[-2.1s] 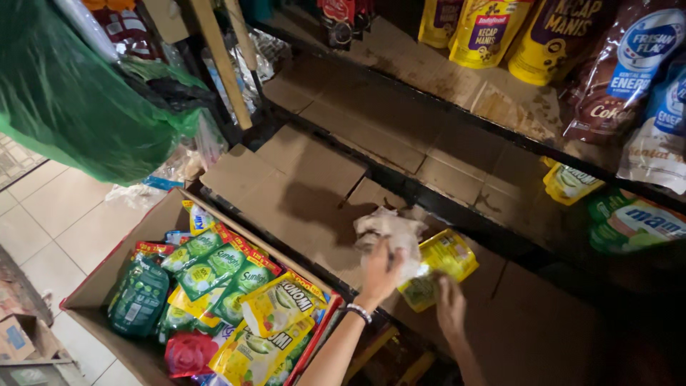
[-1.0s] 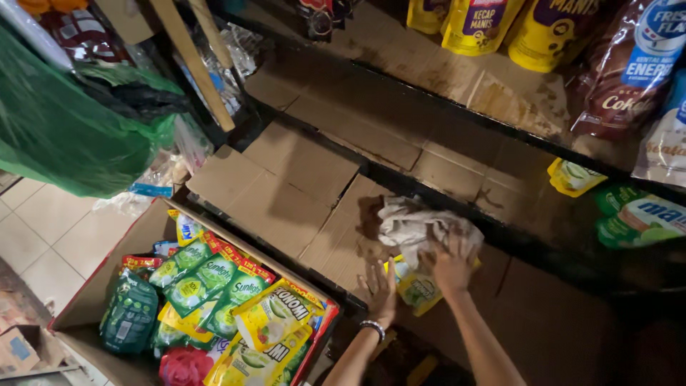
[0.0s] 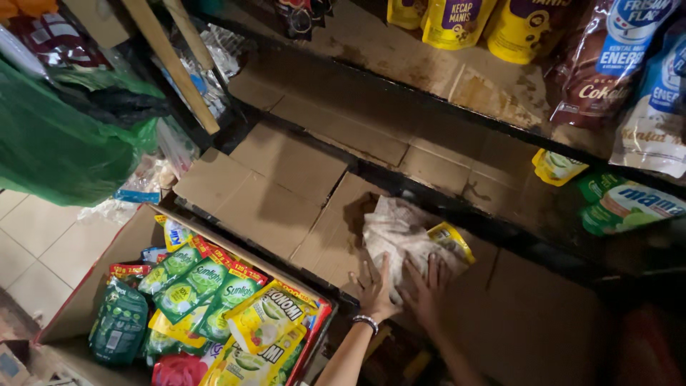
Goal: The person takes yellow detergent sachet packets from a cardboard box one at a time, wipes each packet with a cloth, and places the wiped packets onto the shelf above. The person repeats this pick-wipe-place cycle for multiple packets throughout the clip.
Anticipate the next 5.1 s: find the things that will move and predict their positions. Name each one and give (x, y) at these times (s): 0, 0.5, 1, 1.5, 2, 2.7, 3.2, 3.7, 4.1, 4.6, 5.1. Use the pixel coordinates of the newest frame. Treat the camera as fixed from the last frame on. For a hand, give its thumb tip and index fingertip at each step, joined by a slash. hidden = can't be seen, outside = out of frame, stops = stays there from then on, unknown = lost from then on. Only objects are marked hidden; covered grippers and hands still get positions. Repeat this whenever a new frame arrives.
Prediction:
yellow Ekonomi detergent packet: (442, 253) (421, 269) (423, 268) (423, 269) (414, 272) (411, 275) (412, 279) (417, 273) (417, 273) (420, 277) (419, 267)
off-white wiping cloth: (405, 242) (436, 224) (428, 218) (434, 226) (435, 224) (432, 232) (433, 245) (470, 264) (489, 279) stops
left hand: (405, 307)/(383, 253) (409, 310)/(384, 255) (407, 302)/(387, 251) (403, 302)/(385, 254) (398, 307)/(385, 256) (405, 310)/(388, 254) (405, 310)/(388, 255) (398, 285)/(387, 252) (388, 261)/(384, 259) (400, 271)/(400, 273) (399, 235)/(405, 240)
right hand: (400, 289)/(408, 261) (453, 244)/(461, 223) (435, 238)/(448, 215) (449, 244)/(460, 227) (447, 244)/(449, 234) (432, 264)/(444, 247) (440, 285)/(442, 265) (489, 310)/(510, 296) (404, 313)/(416, 292) (419, 315)/(426, 314) (452, 281)/(457, 278)

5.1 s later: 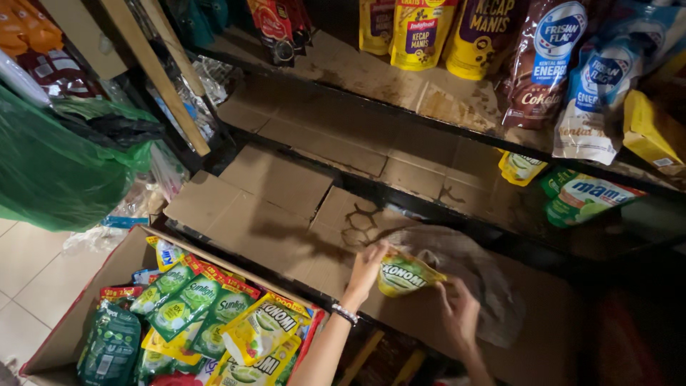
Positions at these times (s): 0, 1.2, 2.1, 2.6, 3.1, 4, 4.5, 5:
yellow Ekonomi detergent packet: (407, 274) (429, 238) (465, 180) (460, 166) (459, 164) hidden hidden hidden
left hand: (385, 245)/(392, 250) (397, 236)/(400, 240) (435, 172)/(432, 172) (433, 154)/(434, 155) (440, 148)/(432, 144) (459, 149)/(458, 140) (455, 146)/(455, 139) (466, 183)/(469, 183)
right hand: (439, 286)/(444, 283) (438, 262)/(435, 252) (477, 199)/(488, 187) (471, 184)/(484, 173) (468, 186)/(486, 178) (461, 190)/(470, 185) (461, 194)/(467, 187) (463, 201)/(470, 188)

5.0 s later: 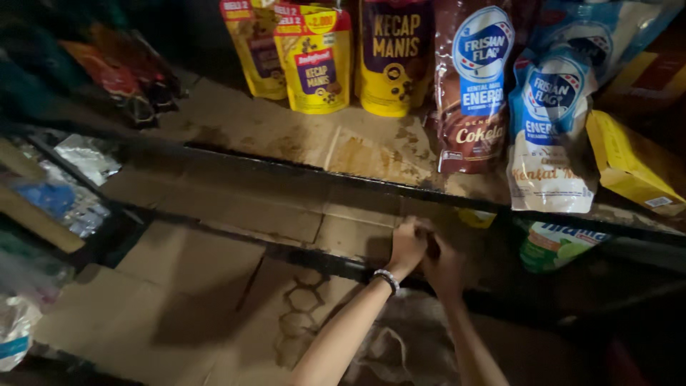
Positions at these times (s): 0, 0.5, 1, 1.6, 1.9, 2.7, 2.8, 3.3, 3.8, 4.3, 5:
left hand: (424, 223)/(427, 222) (407, 258)/(415, 239) (394, 292)/(403, 268) (345, 322)/(348, 303) (306, 361)/(307, 337) outside outside outside outside outside outside
right hand: (424, 245)/(428, 230) (419, 250)/(419, 236) (417, 259)/(418, 249) (355, 317)/(357, 301) (313, 352)/(313, 336) outside outside outside outside outside (279, 344)/(267, 360)

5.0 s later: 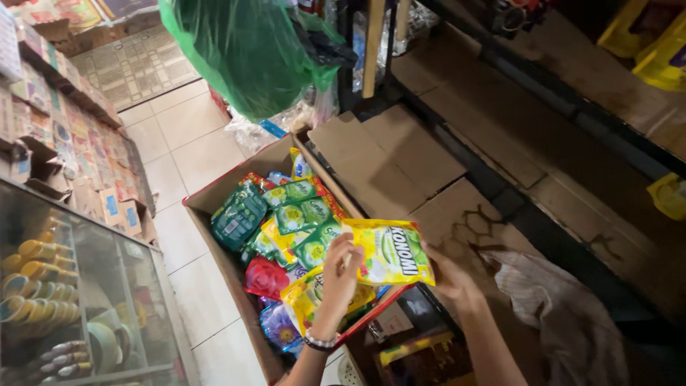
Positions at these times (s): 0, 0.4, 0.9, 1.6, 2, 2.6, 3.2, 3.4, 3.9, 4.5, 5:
off-white wiping cloth: (557, 314) (557, 314) (557, 314) (563, 317) (562, 312) (495, 281) (490, 296) (497, 288) (496, 292) (497, 306) (518, 305)
yellow Ekonomi detergent packet: (388, 252) (442, 270) (462, 286) (465, 285) (465, 286) (454, 295) (445, 295) (442, 295) (437, 302) (445, 299) (451, 297)
left hand: (360, 251)/(359, 254) (426, 289)/(423, 291) (449, 323)/(447, 320) (460, 319)/(460, 295) (445, 326)/(455, 290) (455, 327)/(431, 275) (450, 308)/(428, 269) (449, 328)/(420, 276) (445, 327)/(415, 271) (431, 317)/(418, 267) (441, 321)/(439, 273)
right hand: (424, 241)/(406, 246) (472, 251)/(465, 242) (486, 249)/(484, 241) (523, 304)/(531, 292) (590, 290)/(587, 283) (453, 275)/(473, 254) (426, 301)/(432, 289) (455, 280)/(462, 263) (441, 279)/(448, 265) (432, 317)/(434, 296) (467, 295)/(483, 285)

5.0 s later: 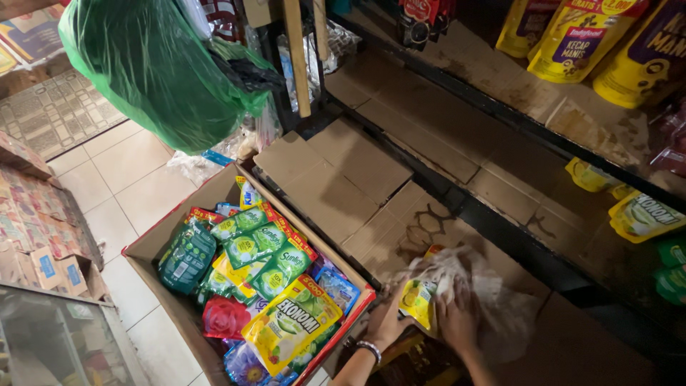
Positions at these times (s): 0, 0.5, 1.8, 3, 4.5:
off-white wiping cloth: (477, 295) (462, 271) (464, 296) (488, 311) (502, 310)
yellow Ekonomi detergent packet: (420, 297) (429, 299) (435, 279) (427, 274) (425, 278)
left hand: (415, 323)/(405, 276) (414, 324)/(418, 291) (432, 320)/(427, 304) (437, 313)/(435, 307) (435, 313)/(436, 307)
right hand: (434, 293)/(448, 279) (425, 258)/(433, 249) (464, 309)/(464, 287) (441, 328)/(453, 314) (498, 292)/(493, 301)

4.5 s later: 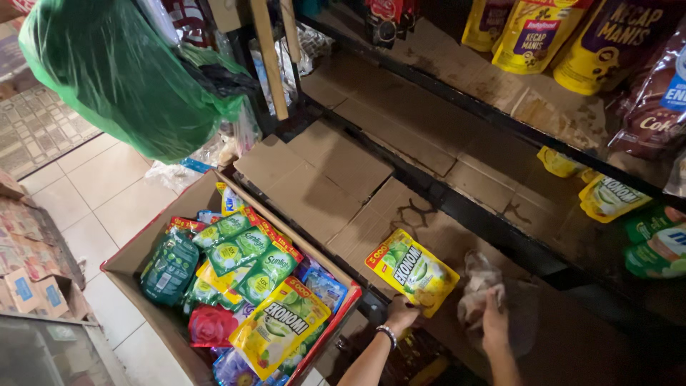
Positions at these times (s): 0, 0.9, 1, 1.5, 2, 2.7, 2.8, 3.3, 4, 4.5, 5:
off-white wiping cloth: (488, 298) (465, 271) (465, 272) (466, 267) (497, 299) (504, 313) (504, 313) (494, 301) (460, 285) (455, 270) (452, 288)
yellow Ekonomi detergent packet: (413, 272) (398, 277) (396, 277) (402, 275) (413, 274) (417, 263) (418, 264) (418, 268) (411, 271) (412, 279) (415, 268)
left hand: (424, 306)/(425, 300) (423, 308)/(424, 302) (425, 306)/(425, 303) (426, 305)/(426, 297) (424, 303)/(428, 299) (448, 283)/(444, 278) (443, 285)/(438, 280) (405, 282)/(393, 266) (394, 282)/(395, 279) stops
right hand: (484, 281)/(480, 290) (396, 245)/(404, 237) (395, 247)/(404, 240) (415, 270)/(426, 261) (476, 314)/(501, 288) (429, 295)/(429, 285) (430, 300)/(429, 301) (485, 288)/(491, 290) (392, 268)/(394, 252) (399, 252)/(397, 248) (406, 306)/(401, 285)

